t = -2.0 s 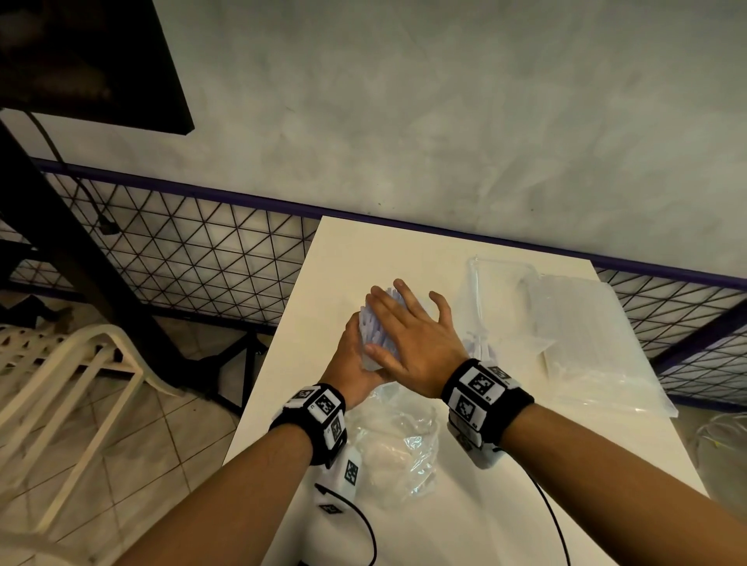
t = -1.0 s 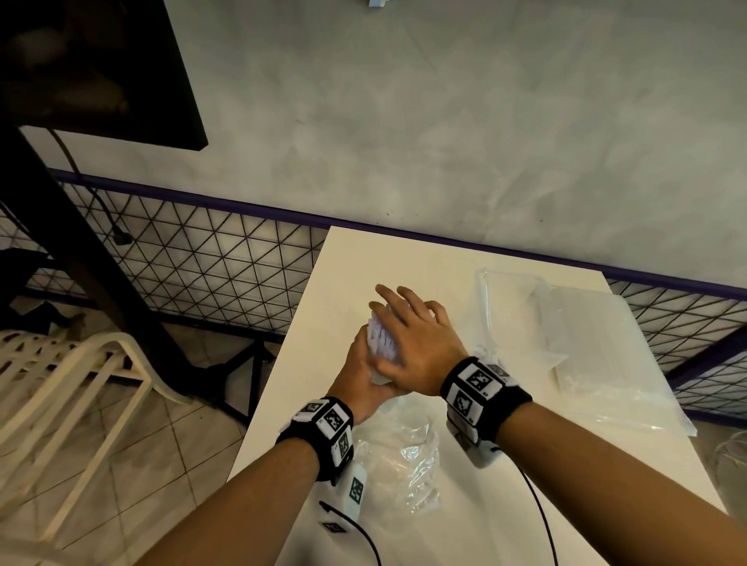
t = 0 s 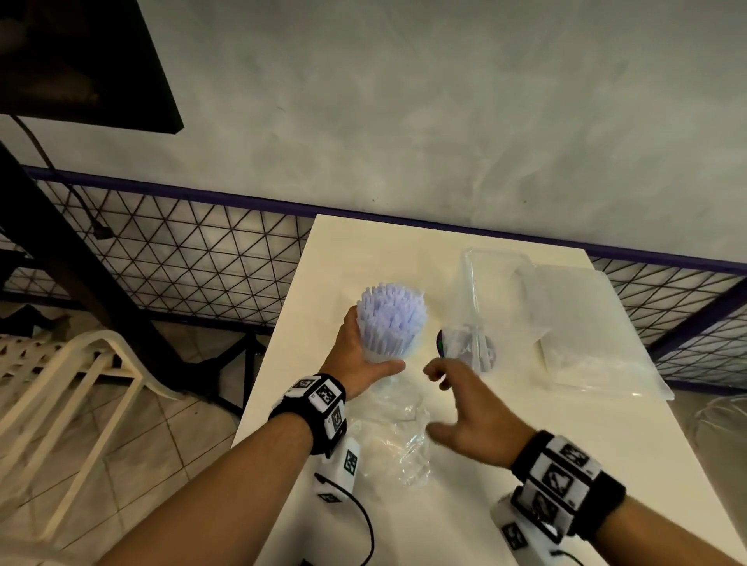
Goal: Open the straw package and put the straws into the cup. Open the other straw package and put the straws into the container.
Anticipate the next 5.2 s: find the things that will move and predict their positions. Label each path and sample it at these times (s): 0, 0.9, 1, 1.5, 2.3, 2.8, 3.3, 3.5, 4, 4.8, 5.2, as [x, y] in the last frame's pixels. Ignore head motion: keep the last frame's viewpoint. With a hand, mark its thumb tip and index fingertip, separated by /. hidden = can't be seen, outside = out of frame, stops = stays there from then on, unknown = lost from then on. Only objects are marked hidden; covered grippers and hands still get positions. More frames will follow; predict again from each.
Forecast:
empty crumpled clear plastic wrapper: [393, 434] hidden hidden hidden [592, 481] stops

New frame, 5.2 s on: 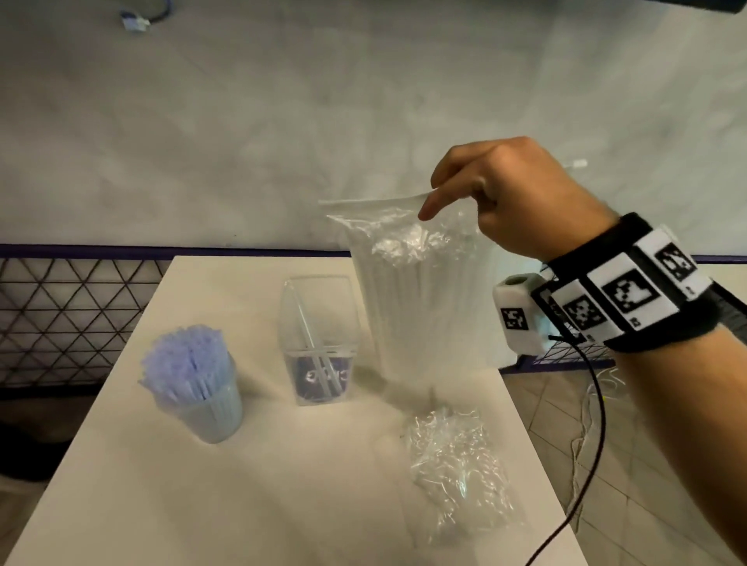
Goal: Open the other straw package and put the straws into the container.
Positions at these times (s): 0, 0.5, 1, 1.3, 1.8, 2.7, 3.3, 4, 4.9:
plastic package of clear straws: hidden [280, 430] [276, 417] [257, 412] [285, 417] [274, 410] [290, 409] [294, 457] [301, 437]

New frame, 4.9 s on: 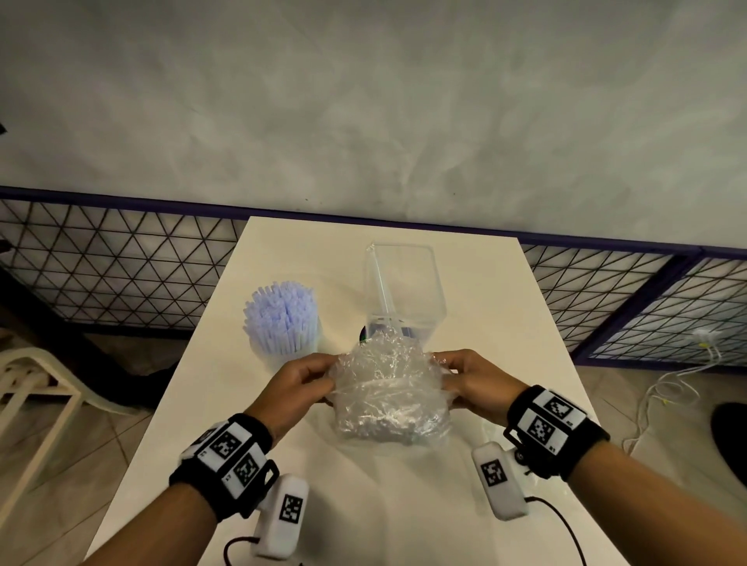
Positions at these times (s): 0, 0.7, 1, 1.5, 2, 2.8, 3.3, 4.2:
plastic package of clear straws: [391, 397] [393, 381] [392, 381] [390, 377] [382, 363] [382, 374] [377, 384] [340, 397]
left hand: [338, 384]/[358, 369] [374, 420]/[347, 364] [367, 416]/[342, 388] [367, 412]/[349, 385] [359, 383]/[332, 398] [359, 431]/[342, 339] [346, 446]/[333, 360] [337, 456]/[324, 402]
right hand: [428, 392]/[405, 378] [434, 424]/[443, 377] [426, 409]/[449, 379] [429, 389]/[448, 383] [406, 402]/[419, 395] [398, 419]/[426, 328] [389, 439]/[418, 413] [365, 442]/[383, 346]

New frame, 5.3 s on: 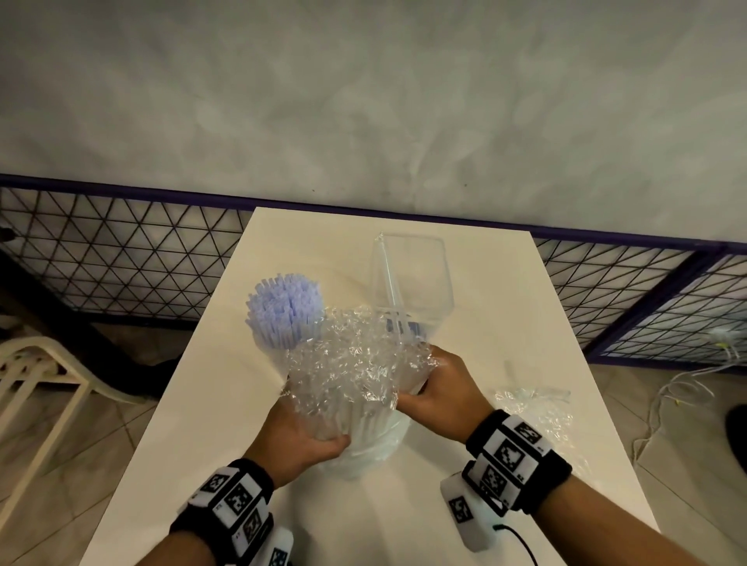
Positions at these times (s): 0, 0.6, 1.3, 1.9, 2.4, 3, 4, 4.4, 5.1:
bunch of clear wrapped straws: [411, 371] [420, 367] [415, 361] [491, 183] [393, 290] [402, 283] [402, 283] [402, 283] hidden
bunch of clear wrapped straws: hidden hidden hidden hidden hidden hidden [412, 342] [484, 199] [408, 288]
left hand: [352, 440]/[338, 401] [348, 438]/[334, 394] [347, 439]/[327, 406] [348, 438]/[313, 420] [342, 423]/[299, 438] [343, 440]/[308, 436] [345, 437]/[301, 433] [349, 438]/[301, 437] [343, 438]/[309, 434]
right hand: [384, 390]/[386, 363] [395, 373]/[399, 364] [390, 363]/[393, 350] [462, 156]/[473, 139] [375, 244]/[408, 216] [396, 398]/[376, 325] [391, 349]/[403, 343] [469, 159]/[481, 152] [374, 247]/[370, 213]

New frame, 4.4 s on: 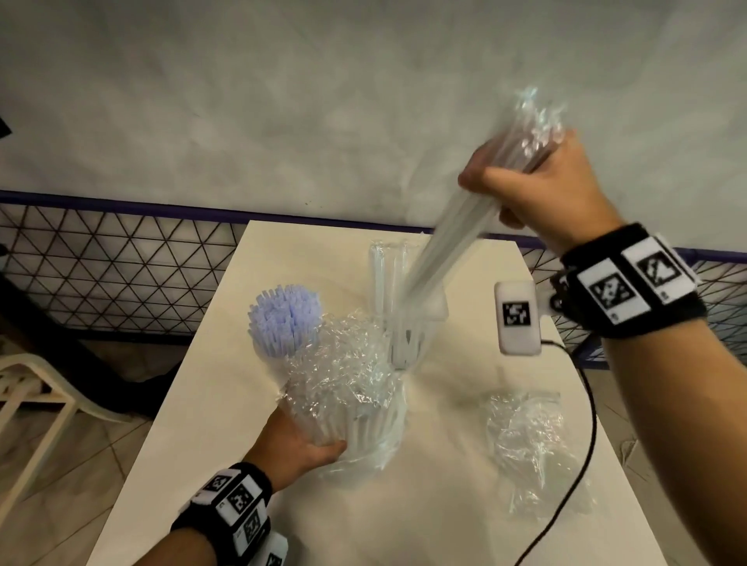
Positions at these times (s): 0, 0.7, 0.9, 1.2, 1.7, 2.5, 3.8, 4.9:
bunch of clear wrapped straws: [476, 212] [404, 297] [400, 298] [403, 299] hidden hidden hidden hidden
bunch of clear wrapped straws: hidden hidden hidden hidden hidden [394, 352] [387, 344] [429, 248]
left hand: [351, 444]/[304, 445] [345, 445]/[312, 441] [344, 444]/[312, 448] [346, 445]/[323, 436] [344, 445]/[330, 419] [353, 444]/[319, 437] [345, 446]/[336, 405] [344, 447]/[333, 417]
right hand: [463, 177]/[473, 170] [371, 258]/[366, 226] [380, 250]/[371, 241] [389, 252]/[391, 232] [401, 287]/[353, 270] [384, 369]/[363, 331] [363, 358]/[366, 337] [418, 201]/[435, 192]

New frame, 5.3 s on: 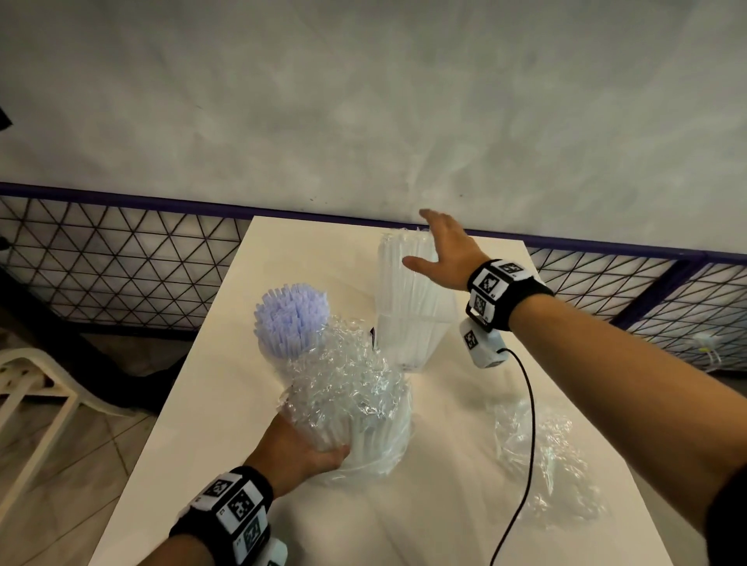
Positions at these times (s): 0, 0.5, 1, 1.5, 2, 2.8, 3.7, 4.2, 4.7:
bunch of clear wrapped straws: hidden hidden hidden hidden hidden [400, 385] [399, 403] [390, 411] [409, 369]
left hand: [344, 452]/[329, 431] [352, 448]/[348, 425] [349, 451]/[324, 413] [349, 450]/[344, 413] [350, 447]/[343, 405] [351, 447]/[348, 418] [343, 456]/[340, 429] [343, 467]/[330, 427] [336, 460]/[339, 419]
right hand: [404, 260]/[424, 213] [394, 265]/[395, 230] [438, 247]/[439, 213] [423, 254]/[420, 246] [439, 264]/[421, 247] [386, 410]/[387, 391] [386, 430]/[367, 405] [372, 430]/[367, 405] [394, 364]/[401, 351]

